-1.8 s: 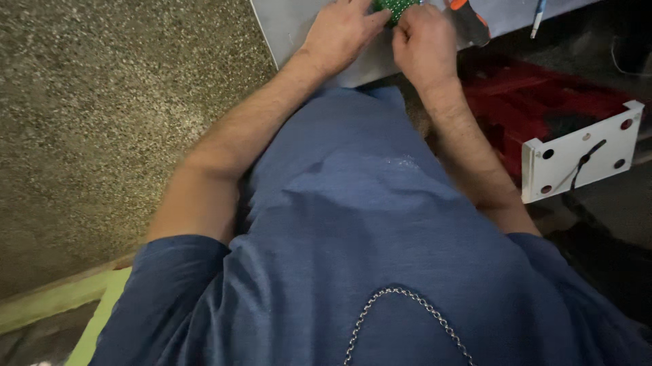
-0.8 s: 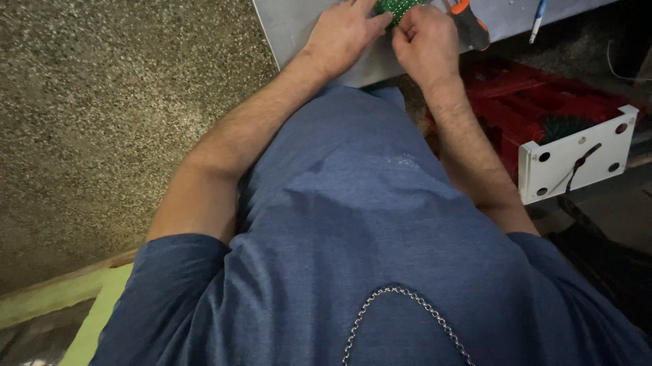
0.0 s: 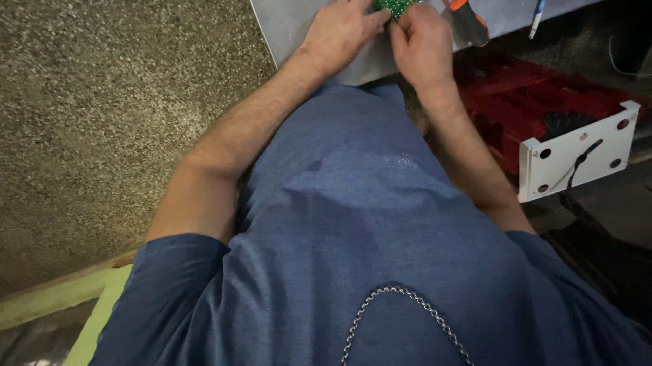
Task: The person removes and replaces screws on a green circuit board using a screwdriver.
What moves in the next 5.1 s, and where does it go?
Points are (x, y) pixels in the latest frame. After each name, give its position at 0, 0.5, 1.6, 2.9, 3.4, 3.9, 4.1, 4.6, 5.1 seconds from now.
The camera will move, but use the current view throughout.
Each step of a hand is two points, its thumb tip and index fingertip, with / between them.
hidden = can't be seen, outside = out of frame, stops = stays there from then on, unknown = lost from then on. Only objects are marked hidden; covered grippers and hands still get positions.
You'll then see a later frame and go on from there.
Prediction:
left hand: (380, 33)/(377, 20) (379, 29)/(386, 13) (378, 29)/(376, 18) (375, 27)/(381, 8) (373, 44)/(375, 22) (375, 45)/(381, 18) (374, 42)/(382, 23) (365, 46)/(380, 21) (353, 72)/(367, 55)

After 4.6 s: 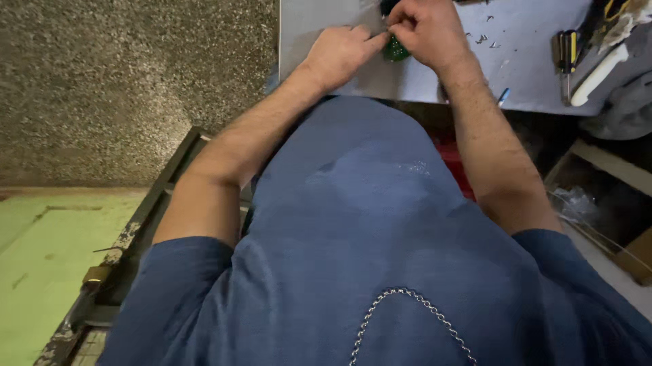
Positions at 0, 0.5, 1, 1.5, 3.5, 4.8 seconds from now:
left hand: (366, 51)/(388, 34) (345, 72)/(364, 62) (347, 57)/(365, 49) (358, 39)/(358, 40) (391, 32)/(388, 25) outside
right hand: (399, 26)/(391, 25) (373, 56)/(369, 53) (377, 39)/(376, 38) (387, 20)/(392, 22) unknown

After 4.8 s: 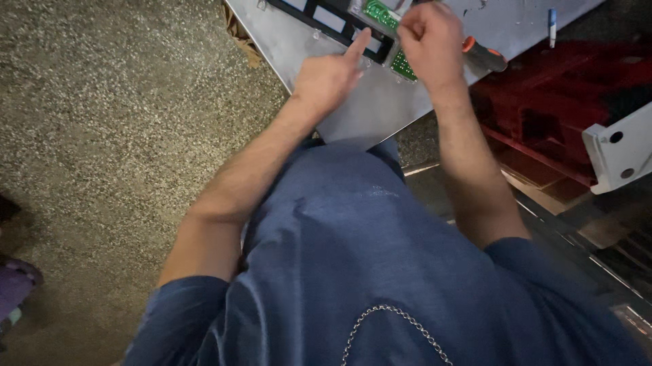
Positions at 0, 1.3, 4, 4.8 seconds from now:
left hand: (360, 74)/(366, 33) (363, 69)/(367, 23) (363, 67)/(354, 50) (362, 84)/(357, 53)
right hand: (406, 27)/(406, 26) (369, 4)/(378, 9) (356, 10)/(362, 9) (496, 75)/(512, 57)

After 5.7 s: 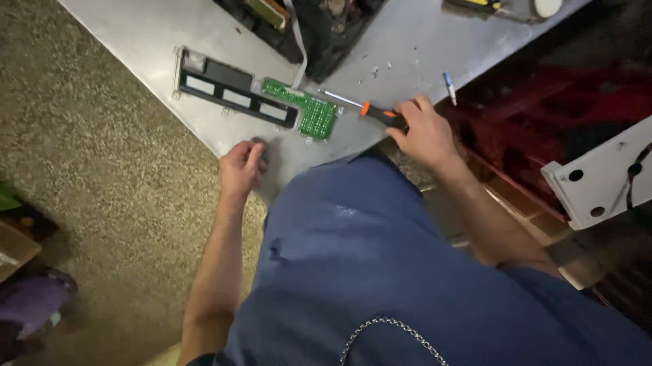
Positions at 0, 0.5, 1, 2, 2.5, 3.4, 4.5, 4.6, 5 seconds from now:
orange and black screwdriver: (375, 113) (428, 108) (498, 116) (365, 125) (357, 116) (351, 113) (349, 116) (350, 118) (343, 121)
left hand: (260, 145)/(262, 153) (259, 146)/(262, 152) (263, 152)/(264, 156) (326, 153)/(321, 141) (347, 139)/(329, 110) (350, 140)/(329, 109) (352, 137)/(328, 108) stops
right hand: (389, 132)/(398, 114) (450, 127)/(449, 105) (546, 115)/(553, 92) (365, 135)/(363, 123) (358, 130)/(358, 117) (336, 126)/(363, 112) (344, 128)/(356, 116) (338, 131)/(360, 119) (347, 141)/(346, 121)

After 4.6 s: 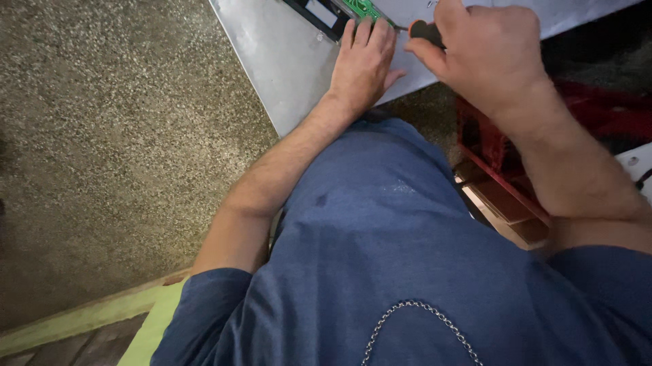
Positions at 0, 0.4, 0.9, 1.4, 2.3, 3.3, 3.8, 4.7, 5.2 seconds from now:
orange and black screwdriver: (425, 33) (417, 33) (498, 12) (468, 68) (408, 76) (381, 80) (381, 75) (390, 75) (386, 74)
green circuit board with black display panel: (345, 8) (345, 8) (345, 8) (385, 37) (368, 45) stops
left hand: (403, 72)/(391, 26) (403, 71)/(390, 25) (399, 68)/(387, 31) (377, 22)/(375, 22) (360, 75)/(362, 68) (369, 70)/(363, 66) stops
right hand: (411, 42)/(451, 25) (421, 54)/(432, 25) outside/(559, 10) (488, 40)/(503, 38) (414, 88)/(424, 70) (378, 100)/(395, 83) (389, 87)/(389, 65) (387, 91)/(426, 59) (383, 99)/(403, 55)

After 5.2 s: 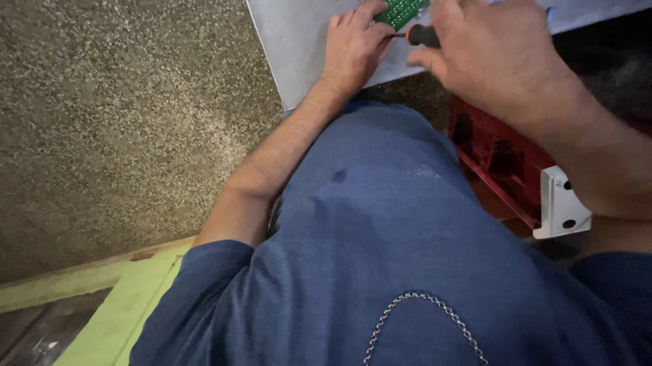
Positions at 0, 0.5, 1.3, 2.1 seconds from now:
orange and black screwdriver: (422, 36) (420, 33) (414, 40) outside
right hand: (412, 64)/(445, 14) (422, 57)/(445, 11) (418, 57)/(447, 26) outside

